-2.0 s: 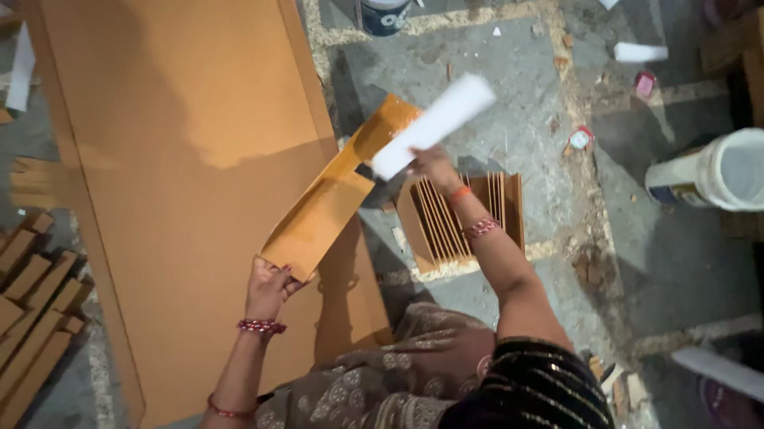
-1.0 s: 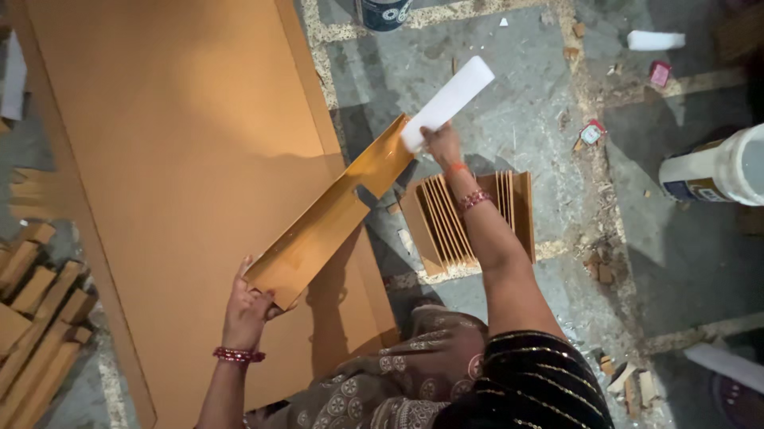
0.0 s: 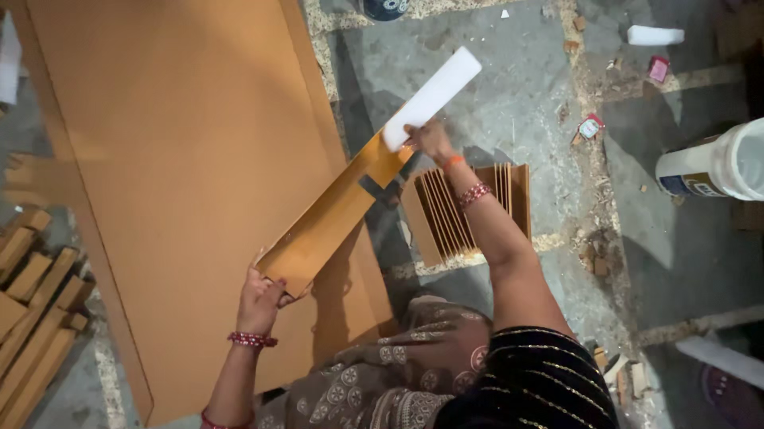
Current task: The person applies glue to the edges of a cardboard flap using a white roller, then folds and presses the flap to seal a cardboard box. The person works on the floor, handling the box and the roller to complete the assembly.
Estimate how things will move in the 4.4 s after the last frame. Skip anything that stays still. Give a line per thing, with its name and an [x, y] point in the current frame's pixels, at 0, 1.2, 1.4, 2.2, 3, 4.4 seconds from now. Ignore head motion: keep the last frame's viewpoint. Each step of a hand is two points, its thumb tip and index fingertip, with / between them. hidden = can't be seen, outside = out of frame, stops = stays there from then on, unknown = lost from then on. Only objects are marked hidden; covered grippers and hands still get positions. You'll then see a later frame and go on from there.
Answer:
notched folded cardboard strip: [339, 209] [352, 189] [355, 185] [358, 187] [362, 189] [365, 191]
white foam glue applicator strip: [432, 98] outside outside outside [445, 22] [473, 61]
left hand: [283, 280]/[265, 247] [279, 272]/[269, 242] [278, 267]/[268, 238] [285, 268]/[277, 243] [291, 271]/[276, 246] [297, 271]/[279, 240]
right hand: [405, 127]/[404, 125] outside [407, 4]/outside outside [481, 48]/[464, 53] [487, 78]/[474, 69]

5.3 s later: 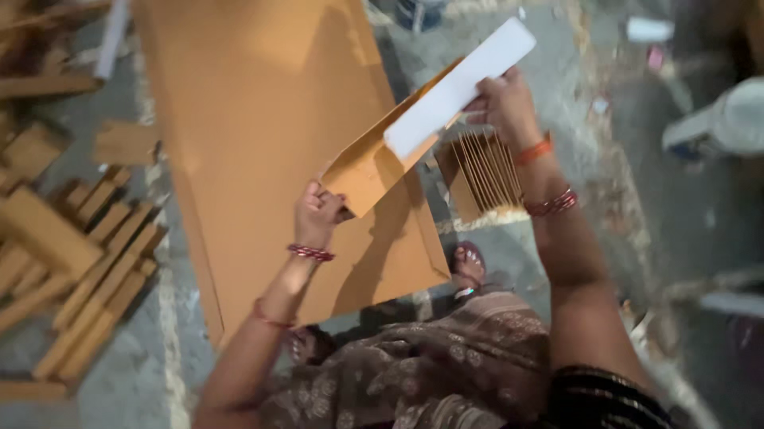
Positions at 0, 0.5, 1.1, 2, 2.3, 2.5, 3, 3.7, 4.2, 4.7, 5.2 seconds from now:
notched folded cardboard strip: [384, 145] [320, 223] [322, 217] [329, 207] [329, 208] [328, 209] [320, 214] [343, 203] [321, 221] [331, 227] [319, 249]
white foam glue applicator strip: [460, 87] [341, 159] [337, 148] [355, 125] [355, 133] [366, 134] [370, 155] [312, 209] [370, 147] [357, 149] [326, 186]
left hand: [342, 193]/[333, 168] [274, 273]/[262, 247] [271, 262]/[268, 243] [269, 266]/[261, 248] [267, 267]/[261, 249] [264, 269]/[261, 250] [250, 264]/[255, 245] [236, 260]/[246, 236] [251, 266]/[252, 240] [259, 268]/[264, 244] [267, 272]/[267, 242]
right hand: [485, 81]/[488, 67] [340, 183]/[347, 145] [330, 193]/[334, 164] [347, 162]/[356, 137] [351, 169]/[357, 144] [359, 169]/[366, 145] [353, 190]/[363, 169] [296, 257]/[305, 240] [350, 181]/[357, 168] [332, 187]/[340, 171] [301, 229]/[309, 209]

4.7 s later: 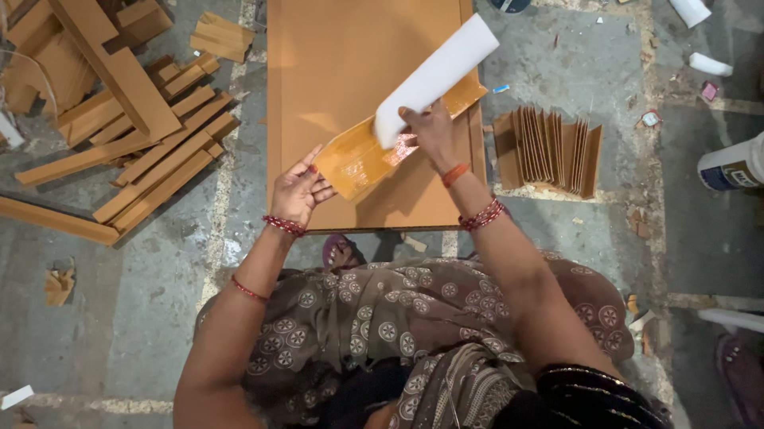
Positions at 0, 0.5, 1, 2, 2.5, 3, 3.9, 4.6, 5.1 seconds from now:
notched folded cardboard strip: [388, 149] [371, 166] [362, 169] [371, 155] [379, 145] [380, 145] [383, 135] [379, 102] [385, 108]
white foam glue applicator strip: [436, 79] [406, 97] [392, 109] [392, 100] [450, 95] [432, 101] [453, 109] [427, 120] [408, 130]
left hand: [315, 165]/[322, 149] [321, 170]/[325, 147] [309, 170]/[326, 148] [313, 180]/[327, 147] [316, 168]/[315, 140] [308, 165]/[310, 147] [313, 175]/[315, 156] [321, 173]/[323, 155] [320, 171]/[325, 153]
right hand: [402, 108]/[412, 98] [372, 129]/[381, 118] [376, 126]/[372, 125] [382, 113]/[378, 115] [426, 115]/[425, 106] [399, 122]/[403, 115] [423, 117]/[429, 110] [392, 136]/[397, 131] [377, 151]/[380, 155]

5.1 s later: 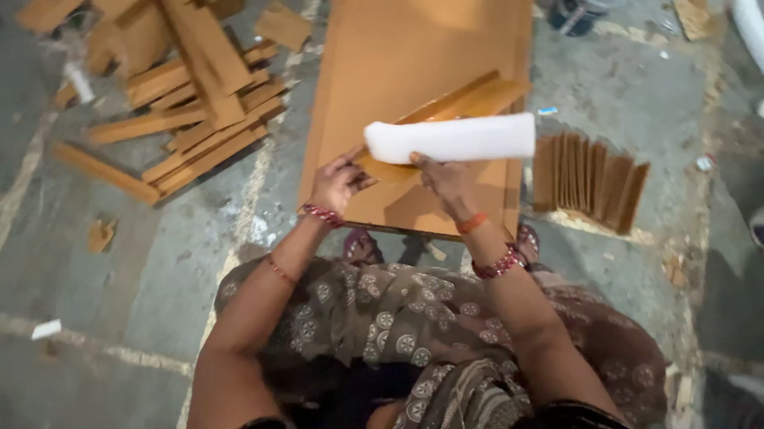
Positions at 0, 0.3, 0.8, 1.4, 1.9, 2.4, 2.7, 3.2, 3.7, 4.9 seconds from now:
notched folded cardboard strip: [430, 113] [432, 131] [428, 134] [405, 165] [444, 139] [419, 132] [410, 134] [421, 133] [415, 138] [411, 138]
white foam glue applicator strip: [450, 138] [524, 101] [515, 108] [461, 100] [417, 132] [480, 114] [469, 118] [543, 88] [539, 96] [512, 105]
left hand: [357, 167]/[363, 150] [349, 169]/[352, 157] [347, 168]/[351, 156] [353, 171]/[357, 156] [348, 166]/[349, 154] [343, 163]/[345, 151] [340, 162]/[342, 151] [324, 161]/[327, 152] [313, 160]/[318, 149] [309, 163]/[314, 154]
right hand: [416, 155]/[418, 159] [498, 108]/[495, 105] [482, 117]/[483, 118] [430, 133]/[432, 125] [397, 180]/[398, 176] [454, 139]/[462, 134] [434, 150]/[435, 148] [505, 109]/[508, 102] [506, 110]/[522, 100] [488, 126]/[502, 115]

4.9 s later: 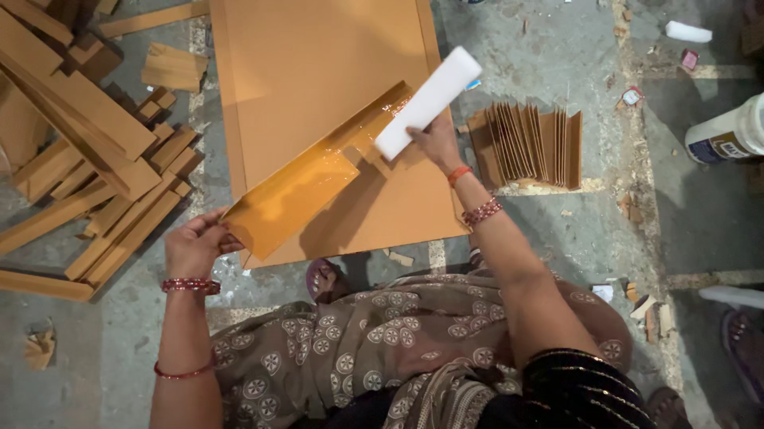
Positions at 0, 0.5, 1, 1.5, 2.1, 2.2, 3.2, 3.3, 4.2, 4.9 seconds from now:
notched folded cardboard strip: [328, 167] [328, 160] [308, 164] [295, 186] [338, 173] [316, 177] [327, 161] [327, 159] [334, 171] [326, 163]
white foam glue applicator strip: [427, 104] [461, 78] [404, 104] [312, 174] [275, 191] [314, 158] [386, 125] [396, 116] [409, 125] [465, 91]
left hand: [224, 223]/[229, 211] [218, 226]/[223, 213] [221, 222]/[225, 209] [226, 220]/[227, 207] [231, 217]/[234, 207] [230, 219]/[233, 206] [235, 221]/[240, 208] [232, 221]/[237, 207] [250, 217]/[256, 203] [226, 222]/[232, 208]
right hand: [410, 130]/[421, 115] [430, 87]/[438, 81] [379, 116]/[385, 106] [312, 174]/[313, 161] [282, 202]/[276, 195] [316, 156]/[321, 159] [363, 136]/[367, 141] [380, 118]/[386, 122] [397, 123]/[402, 118] [435, 98]/[437, 107]

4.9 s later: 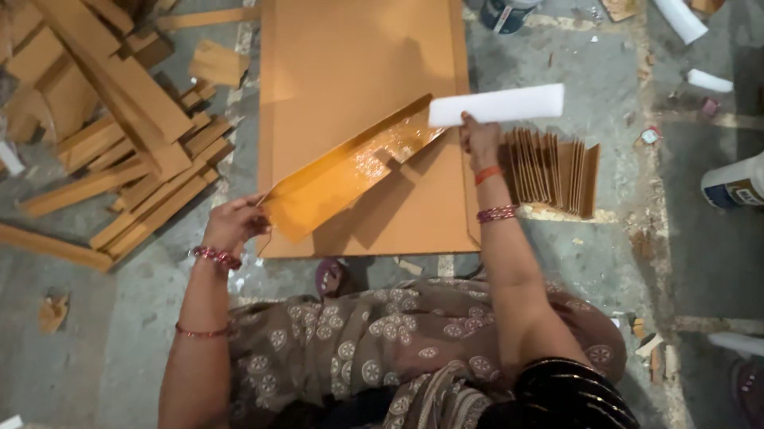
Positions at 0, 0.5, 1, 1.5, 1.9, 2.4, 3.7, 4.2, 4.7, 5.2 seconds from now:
notched folded cardboard strip: [356, 163] [350, 177] [355, 161] [345, 151] [342, 148] [351, 142] [364, 117] [393, 94] [354, 111] [306, 136]
white foam glue applicator strip: [497, 105] [449, 107] [478, 110] [583, 215] [552, 234] [545, 229] stops
left hand: [258, 209]/[265, 198] [255, 214]/[260, 202] [254, 198]/[255, 187] [238, 184]/[237, 171] [232, 179]/[234, 171] [242, 171]/[244, 162] [272, 176]/[265, 170] [329, 199]/[323, 181] [323, 185]/[330, 161] [317, 189]/[319, 167]
right hand: [463, 114]/[464, 122] [425, 134]/[436, 128] [453, 120]/[450, 120] [585, 193]/[573, 189] [550, 214]/[545, 213] [528, 214]/[522, 221] [374, 177]/[374, 146] [392, 163]/[397, 129] [398, 191]/[383, 141] [381, 204]/[366, 153]

